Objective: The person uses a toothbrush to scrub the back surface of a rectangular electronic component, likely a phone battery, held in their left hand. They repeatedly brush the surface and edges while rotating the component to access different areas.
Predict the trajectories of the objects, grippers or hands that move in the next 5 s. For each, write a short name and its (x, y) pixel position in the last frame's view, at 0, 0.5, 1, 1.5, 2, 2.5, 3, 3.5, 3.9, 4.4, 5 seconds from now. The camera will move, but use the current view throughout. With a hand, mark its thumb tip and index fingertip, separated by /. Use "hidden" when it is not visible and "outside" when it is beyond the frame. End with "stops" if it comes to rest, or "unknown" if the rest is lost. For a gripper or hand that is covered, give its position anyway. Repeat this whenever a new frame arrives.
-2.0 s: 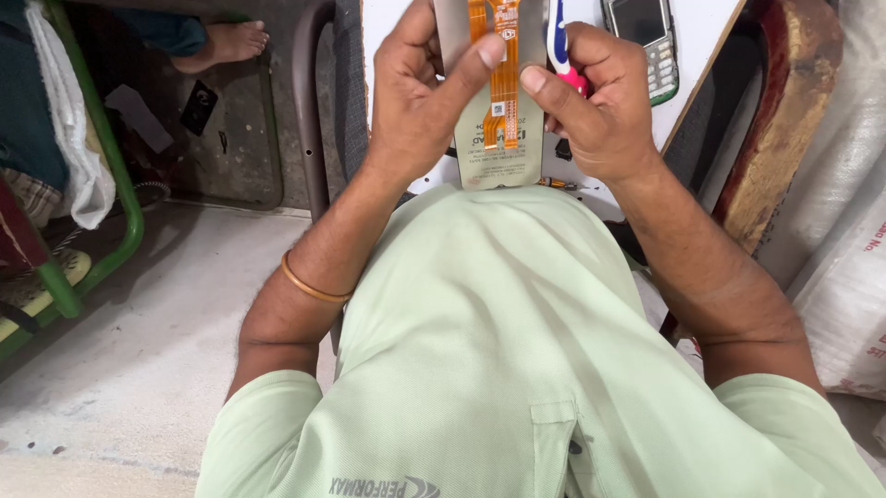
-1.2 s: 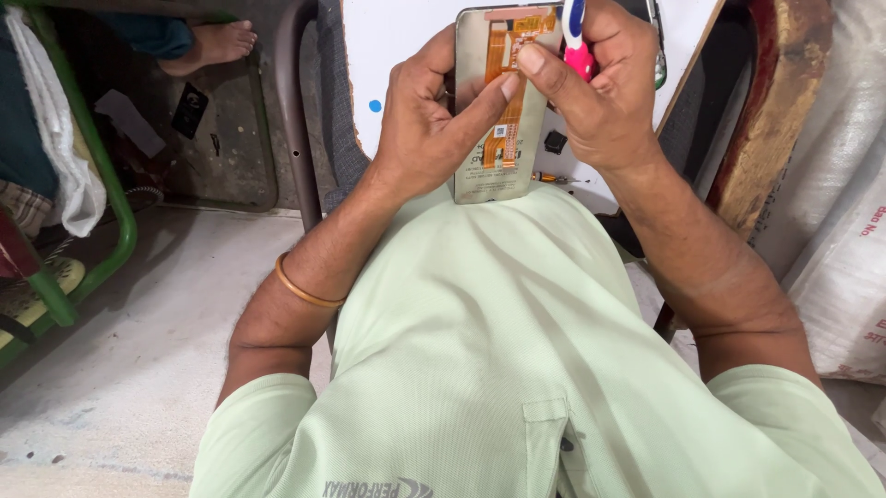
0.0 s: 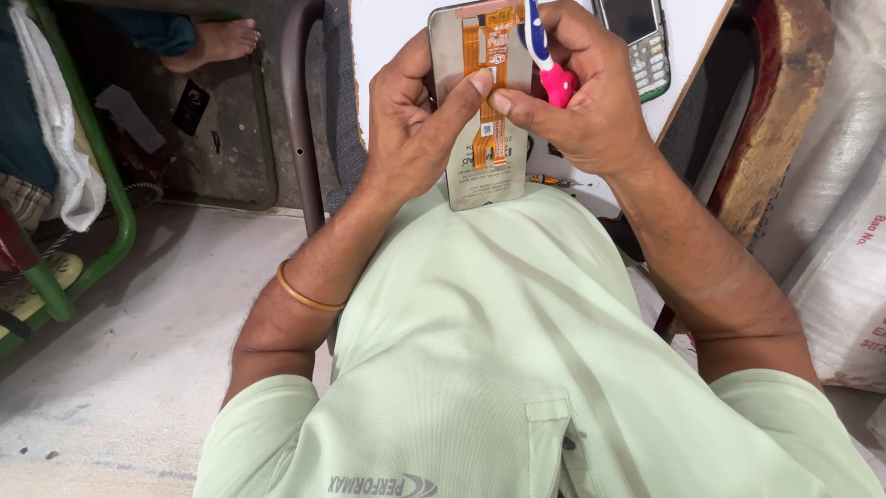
phone display panel with orange flex cable: (483, 108) (479, 102) (491, 83) (496, 92) (503, 91) (507, 98) (501, 103) (497, 110) stops
pink, blue and white toothbrush: (552, 75) (542, 90) (559, 79) (562, 75) (569, 70) (578, 58) (571, 65) (565, 77) (564, 76) (571, 68) (572, 60)
left hand: (481, 78)/(485, 44) (479, 73)/(483, 44) (490, 84)/(499, 62) (498, 91)/(504, 46) (504, 105)/(507, 46) (509, 118)/(512, 55) (495, 66)/(493, 59) (479, 51)/(487, 61) (483, 50)/(493, 53) (504, 69)/(504, 54) (500, 65)/(501, 51)
right hand: (497, 101)/(509, 44) (483, 123)/(502, 65) (493, 114)/(514, 51) (517, 81)/(519, 42) (524, 77)/(526, 40) (530, 71)/(534, 48) (519, 82)/(525, 44) (504, 87)/(519, 63) (505, 88)/(519, 64) (527, 66)/(523, 60) (534, 56)/(534, 75)

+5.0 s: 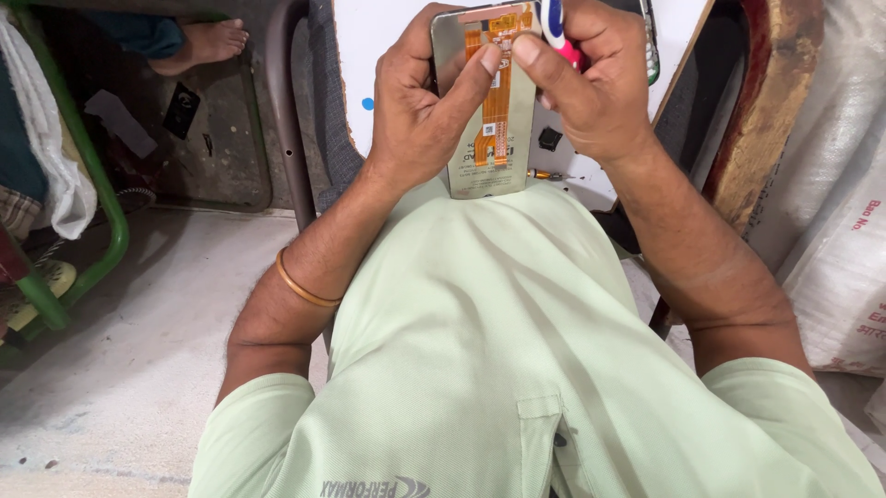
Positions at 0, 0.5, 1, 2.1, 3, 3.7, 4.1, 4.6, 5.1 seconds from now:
phone display panel with orange flex cable: (487, 102) (481, 100) (488, 101) (501, 109) (504, 110) (491, 121) (487, 125) (493, 105) (513, 73)
pink, blue and white toothbrush: (565, 48) (580, 29) (589, 28) (600, 26) (585, 42) (552, 75) (535, 102) (557, 69) (614, 26)
left hand: (491, 55)/(492, 41) (481, 41)/(488, 30) (493, 45)/(500, 34) (524, 100)/(528, 46) (520, 126)/(514, 45) (512, 163)/(486, 51) (506, 176)/(464, 59) (507, 166)/(486, 82) (502, 155)/(497, 64)
right hand: (526, 46)/(526, 65) (544, 23)/(532, 29) (557, 16)/(542, 25) (558, 28)/(555, 19) (521, 67)/(525, 25) (497, 126)/(502, 30) (485, 153)/(498, 28) (498, 113)/(515, 26) (567, 18)/(572, 29)

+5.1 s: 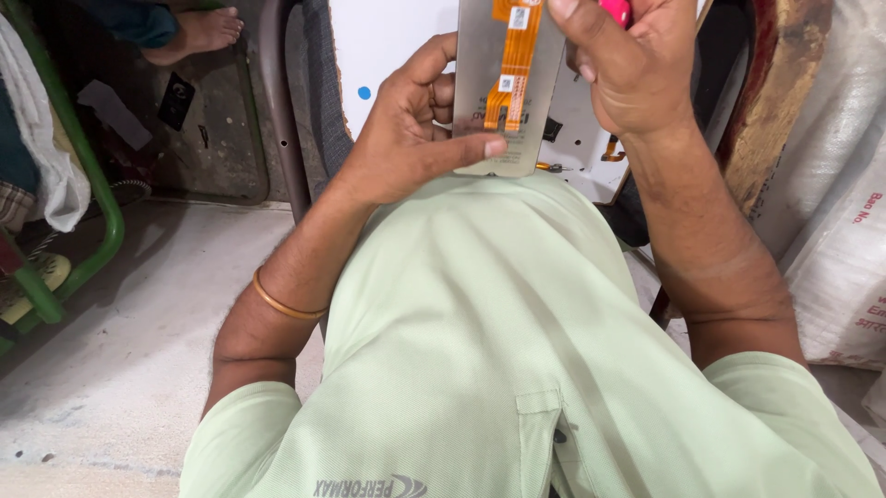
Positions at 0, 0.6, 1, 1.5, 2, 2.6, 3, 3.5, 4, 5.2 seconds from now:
phone display panel with orange flex cable: (508, 58) (507, 54) (508, 64) (507, 73) (505, 71) (495, 80) (487, 81) (494, 62) (507, 54) (505, 57)
pink, blue and white toothbrush: (612, 7) (611, 7) (593, 19) (589, 25) (602, 5) (584, 28) (581, 22) (590, 16) stops
left hand: (498, 143)/(491, 49) (510, 60)/(515, 26) (510, 66)/(513, 30) (503, 76)/(510, 41) (506, 77)/(500, 69) (489, 28)/(494, 15) (476, 15)/outside (489, 29)/outside (488, 49)/(484, 39) (482, 55)/(482, 51)
right hand: outside/(568, 11) (568, 2)/(567, 0) (531, 31)/outside (534, 39)/(546, 3) (552, 2)/outside (526, 32)/(541, 32) (531, 23)/(527, 1) (539, 16)/(540, 4) (547, 5)/(556, 8) (543, 8)/(553, 22)

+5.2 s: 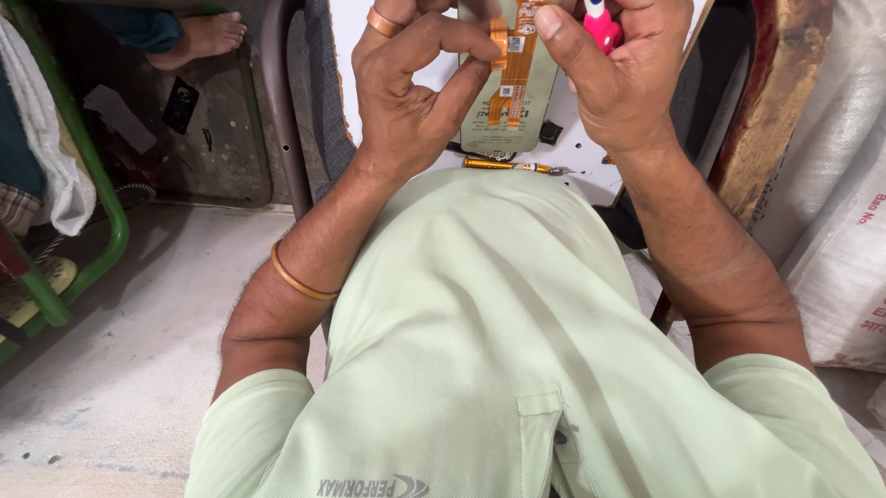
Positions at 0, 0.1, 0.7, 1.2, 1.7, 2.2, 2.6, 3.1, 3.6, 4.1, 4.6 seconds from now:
phone display panel with orange flex cable: (508, 62) (508, 62) (505, 67) (494, 74) (497, 74) (504, 88) (504, 91) (498, 87) (502, 89) (519, 63) (542, 40)
pink, blue and white toothbrush: (599, 24) (600, 23) (599, 23) (583, 30) (579, 30) (583, 29) (579, 30) (571, 35) (572, 35) (606, 12) outside
left hand: (485, 60)/(486, 56) (485, 60)/(486, 56) (500, 52)/outside (491, 44)/outside (503, 30)/outside (514, 50)/outside (509, 41)/outside (494, 35)/outside (507, 37)/outside (507, 52)/outside (511, 65)/outside
right hand: (546, 13)/(556, 28) (546, 18)/(556, 24) (548, 18)/(555, 22) (538, 26)/(549, 45) (531, 22)/(547, 37) (535, 25)/(551, 47) (528, 26)/(542, 39) (533, 46)/(547, 53) (522, 33)/(534, 36) (563, 5)/outside outside

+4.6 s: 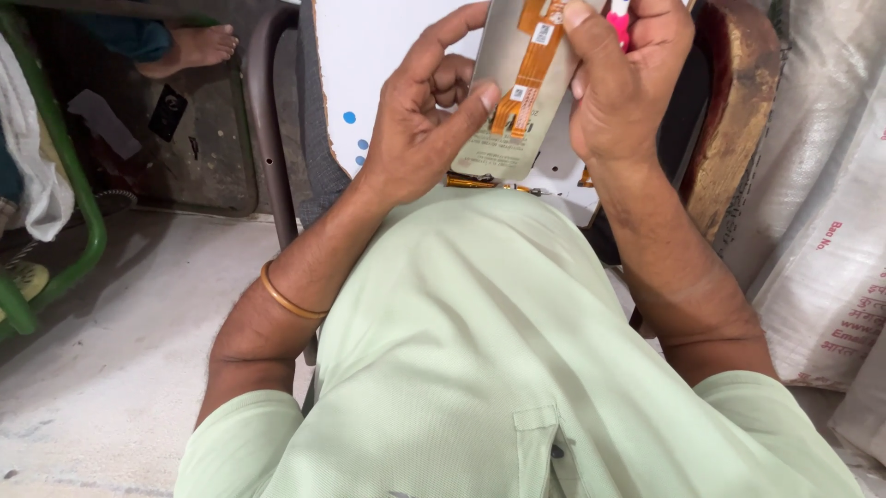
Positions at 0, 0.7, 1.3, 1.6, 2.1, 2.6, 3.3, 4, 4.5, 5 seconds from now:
phone display panel with orange flex cable: (523, 72) (482, 89) (494, 95) (498, 88) (500, 87) (480, 101) (498, 84) (512, 53) (471, 86) (481, 90)
pink, blue and white toothbrush: (619, 24) (564, 50) (574, 33) (580, 27) (585, 20) (555, 41) (581, 19) (618, 3) (549, 33) (560, 25)
left hand: (494, 93)/(484, 21) (487, 76)/(492, 39) (504, 101)/(494, 44) (509, 121)/(492, 33) (502, 128)/(473, 14) (485, 74)/(489, 27) (505, 119)/(472, 8) (507, 145)/outside (476, 71)/(485, 69) (489, 94)/(492, 53)
right hand: (580, 17)/(582, 1) (524, 40)/(534, 24) (527, 27)/(533, 20) (531, 23)/(538, 19) (537, 19)/(542, 18) (509, 40)/(519, 24) (531, 12)/(542, 18) outside/(578, 7) (501, 29)/(515, 24) (513, 26)/(529, 26)

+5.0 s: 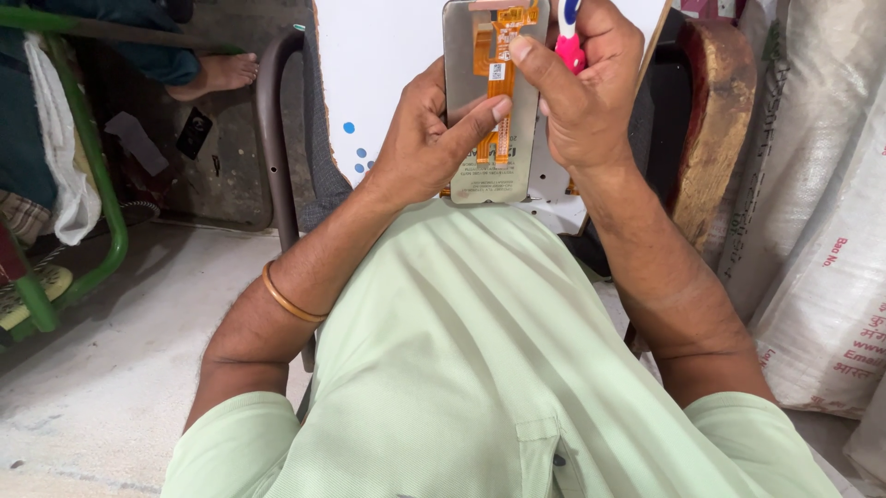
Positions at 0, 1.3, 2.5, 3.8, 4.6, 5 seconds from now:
phone display panel with orange flex cable: (493, 102) (498, 95) (476, 97) (474, 113) (486, 95) (485, 98)
pink, blue and white toothbrush: (569, 46) (570, 31) (558, 48) (547, 66) (565, 49) (563, 50)
left hand: (501, 106)/(505, 70) (503, 122)/(508, 72) (480, 69)/(494, 61) (467, 78)/(443, 26) (472, 87)/(483, 72) (483, 94)/(472, 55)
right hand: (525, 45)/(540, 46) (528, 30)/(533, 30) (522, 48)/(523, 24) (497, 65)/(503, 44) (513, 48)/(529, 30) (514, 49)/(528, 33)

